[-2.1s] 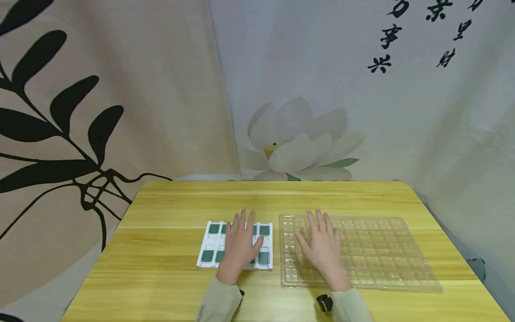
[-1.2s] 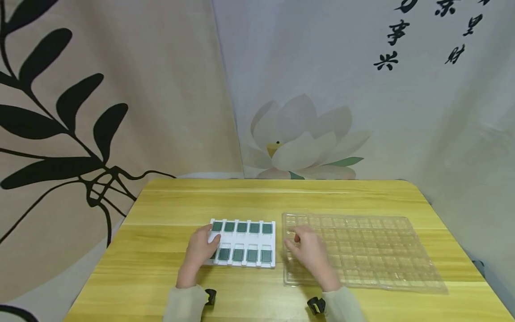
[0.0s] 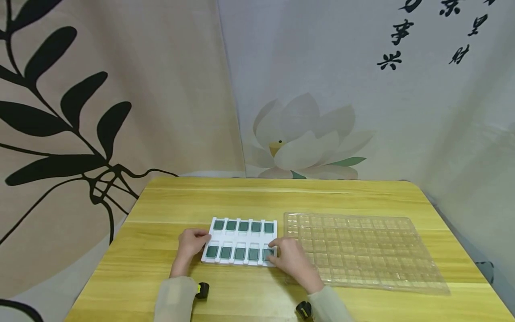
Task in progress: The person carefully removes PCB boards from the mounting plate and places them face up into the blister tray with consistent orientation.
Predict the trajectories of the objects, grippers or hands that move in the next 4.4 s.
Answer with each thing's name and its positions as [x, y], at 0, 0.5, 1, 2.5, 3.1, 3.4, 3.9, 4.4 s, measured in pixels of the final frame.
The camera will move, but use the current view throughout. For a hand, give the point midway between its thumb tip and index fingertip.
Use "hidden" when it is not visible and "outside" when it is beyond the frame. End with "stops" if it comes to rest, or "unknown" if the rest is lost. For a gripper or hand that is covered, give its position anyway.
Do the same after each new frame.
green square PCB board: [268, 255] [267, 255] [269, 255] [290, 219] stops
right hand: [263, 252] [263, 255] [263, 256] [286, 220] stops

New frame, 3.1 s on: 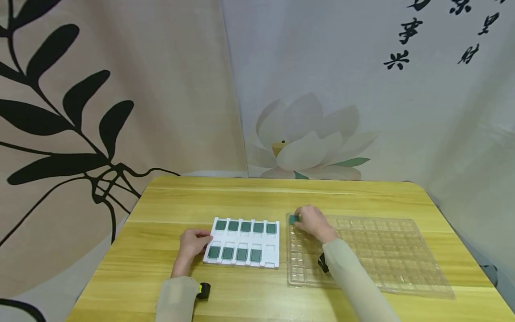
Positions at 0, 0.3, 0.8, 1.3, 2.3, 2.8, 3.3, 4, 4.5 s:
green square PCB board: [256, 256] [256, 256] [256, 256] [256, 256] [256, 256] [256, 256] [256, 254] [257, 253] [261, 246]
right hand: [289, 221] [290, 221] [290, 221] [286, 222] [259, 240] [251, 251] [250, 255] [251, 254] [256, 247]

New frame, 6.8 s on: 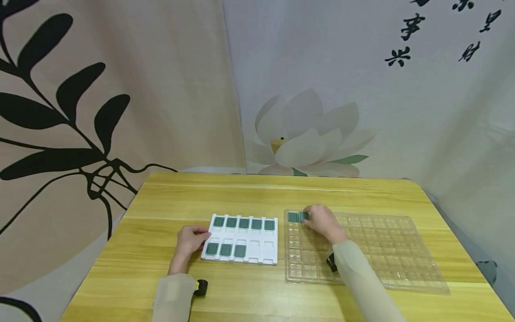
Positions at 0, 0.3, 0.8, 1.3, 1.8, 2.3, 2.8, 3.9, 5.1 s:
right hand: [298, 217] [299, 217] [299, 216] [296, 218] [286, 223] [272, 227] [257, 233] [237, 251] [241, 245]

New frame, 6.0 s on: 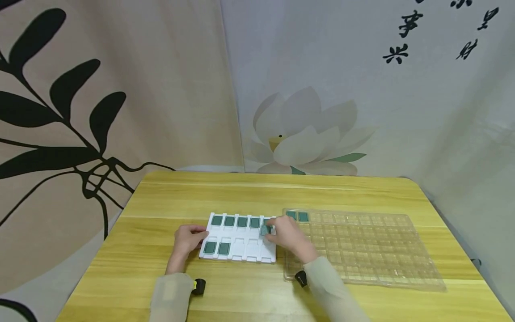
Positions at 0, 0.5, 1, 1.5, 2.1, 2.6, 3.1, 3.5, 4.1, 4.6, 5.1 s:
green square PCB board: [266, 230] [275, 226] [289, 220] [308, 217] [317, 215] stops
right hand: [261, 231] [271, 227] [284, 222] [303, 218] [312, 216] [311, 216] [311, 216] [304, 217] [285, 224] [270, 231] [256, 236]

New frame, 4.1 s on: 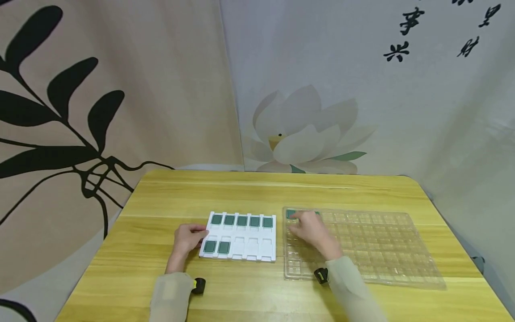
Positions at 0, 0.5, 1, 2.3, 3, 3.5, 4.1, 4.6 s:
green square PCB board: [224, 247] [224, 247] [224, 247] [224, 247] [224, 247] [225, 247] [233, 242] [245, 236]
right hand: [285, 223] [270, 230] [256, 235] [223, 249] [224, 251] [224, 250] [229, 241] [240, 236]

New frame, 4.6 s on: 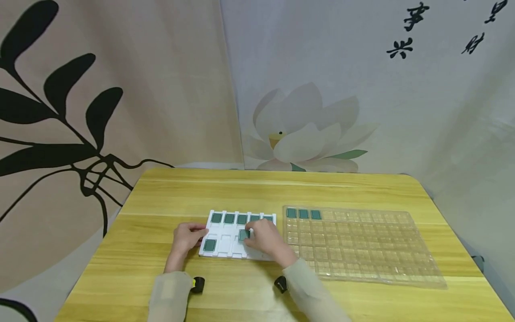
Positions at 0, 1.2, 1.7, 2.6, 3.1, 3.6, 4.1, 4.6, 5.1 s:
green square PCB board: [245, 235] [276, 224] [289, 222] stops
right hand: [240, 235] [272, 225] [284, 223] [287, 224] [287, 223] [280, 224] [266, 228] [247, 231] [229, 237]

